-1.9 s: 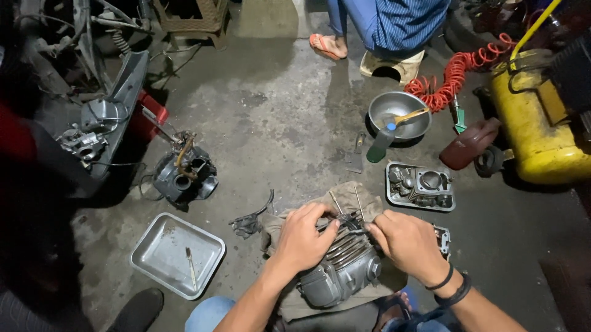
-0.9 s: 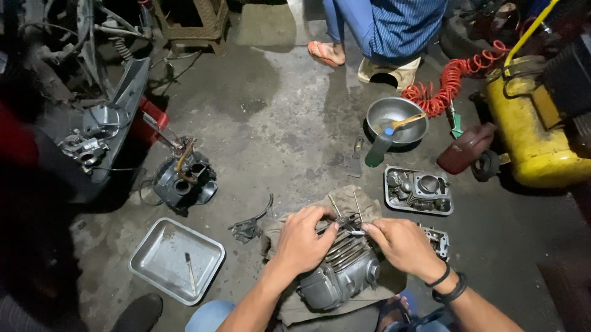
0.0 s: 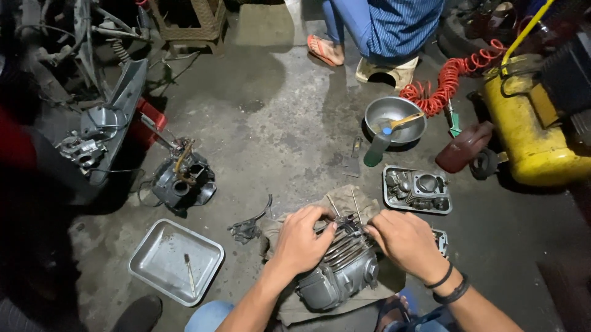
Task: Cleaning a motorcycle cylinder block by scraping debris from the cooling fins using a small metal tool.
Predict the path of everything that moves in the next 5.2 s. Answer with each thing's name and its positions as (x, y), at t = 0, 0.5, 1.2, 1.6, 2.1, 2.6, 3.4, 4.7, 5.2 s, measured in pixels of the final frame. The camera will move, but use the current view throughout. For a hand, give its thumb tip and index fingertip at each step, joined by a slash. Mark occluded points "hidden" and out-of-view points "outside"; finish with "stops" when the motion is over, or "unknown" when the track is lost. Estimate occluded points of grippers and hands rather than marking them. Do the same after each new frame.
right hand: (367, 229)/(373, 226) (369, 241)/(365, 220) (368, 228)/(381, 231) (374, 234)/(370, 221) (370, 235)/(363, 222) (365, 224)/(381, 233) (369, 229)/(373, 225) (368, 222)/(388, 240) (371, 227)/(369, 217)

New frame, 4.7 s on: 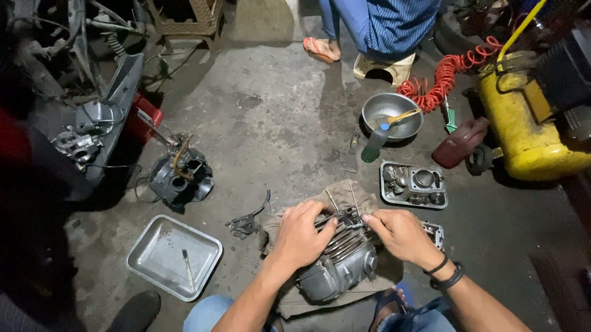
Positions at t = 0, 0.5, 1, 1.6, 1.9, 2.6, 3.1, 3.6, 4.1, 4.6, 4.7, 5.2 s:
right hand: (368, 217)/(387, 234) (371, 221)/(369, 212) (366, 219)/(384, 228) (368, 225)/(377, 224) (368, 220)/(386, 240) (369, 228)/(366, 216) (366, 220)/(376, 227) (368, 234)/(366, 221) (365, 222)/(379, 228) (371, 231)/(368, 218) (372, 231)/(370, 221) (363, 225)/(368, 218)

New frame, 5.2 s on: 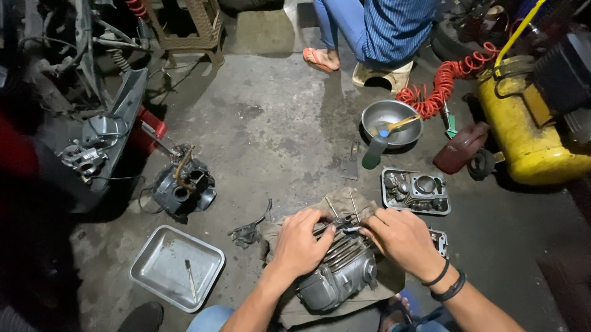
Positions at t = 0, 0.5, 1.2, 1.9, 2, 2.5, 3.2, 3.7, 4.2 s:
right hand: (362, 230)/(367, 223) (362, 224)/(381, 241) (366, 229)/(365, 219) (367, 222)/(383, 232) (367, 224)/(375, 224) (370, 237)/(362, 224) (364, 225)/(374, 229) (367, 235)/(365, 218) (375, 235)/(373, 223)

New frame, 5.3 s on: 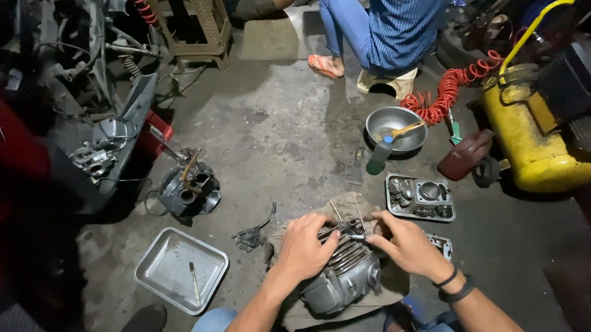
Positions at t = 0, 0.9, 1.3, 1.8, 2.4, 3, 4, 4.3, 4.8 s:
right hand: (370, 239)/(369, 220) (367, 232)/(379, 242) (367, 247)/(370, 230) (376, 245)/(371, 231) (372, 246)/(370, 237) (363, 235)/(371, 236) (372, 241)/(369, 228) stops

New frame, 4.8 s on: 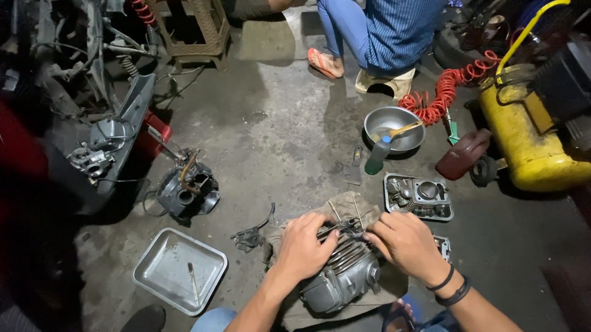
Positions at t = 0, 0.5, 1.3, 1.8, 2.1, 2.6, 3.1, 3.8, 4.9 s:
right hand: (365, 235)/(371, 231) (368, 239)/(367, 221) (369, 231)/(377, 231) (369, 244)/(370, 230) (373, 241)/(374, 226) (377, 241)/(373, 227) (368, 235)/(378, 234) (379, 243)/(372, 227) (367, 235)/(374, 212)

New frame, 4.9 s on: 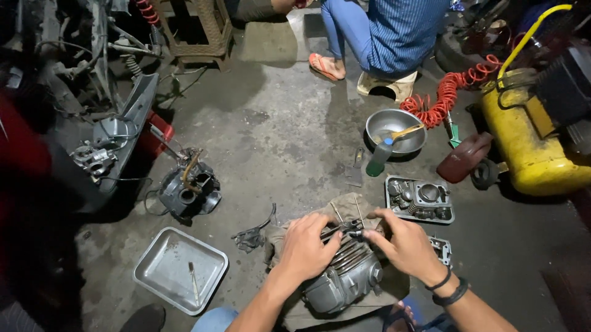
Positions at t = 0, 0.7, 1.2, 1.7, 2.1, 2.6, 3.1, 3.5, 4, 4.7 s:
right hand: (368, 236)/(375, 214) (365, 235)/(378, 240) (371, 246)/(369, 233) (366, 235)/(377, 236) (367, 242)/(370, 229) (368, 238)/(373, 233) (367, 227)/(383, 243) (370, 247)/(371, 233) (370, 241)/(369, 230) (372, 243)/(369, 227)

